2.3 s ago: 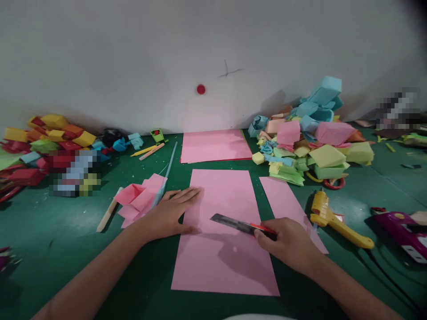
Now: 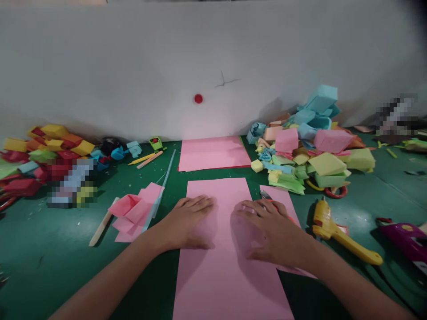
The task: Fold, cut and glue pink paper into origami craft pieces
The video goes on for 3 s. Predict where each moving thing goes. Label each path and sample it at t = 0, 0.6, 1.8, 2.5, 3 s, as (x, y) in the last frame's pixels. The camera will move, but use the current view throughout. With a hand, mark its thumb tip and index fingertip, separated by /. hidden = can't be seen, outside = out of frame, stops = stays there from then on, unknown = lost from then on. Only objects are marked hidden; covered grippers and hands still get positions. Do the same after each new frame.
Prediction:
right hand: (248, 251)/(236, 214) (247, 265)/(239, 206) (243, 245)/(237, 209) (227, 297)/(210, 246) (227, 297)/(210, 249)

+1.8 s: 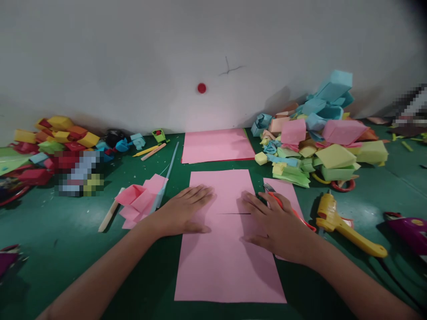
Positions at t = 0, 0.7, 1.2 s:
left hand: (211, 231)/(216, 195) (213, 236)/(218, 200) (215, 239)/(219, 201)
right hand: (244, 236)/(239, 202) (228, 283)/(212, 236) (228, 284)/(212, 239)

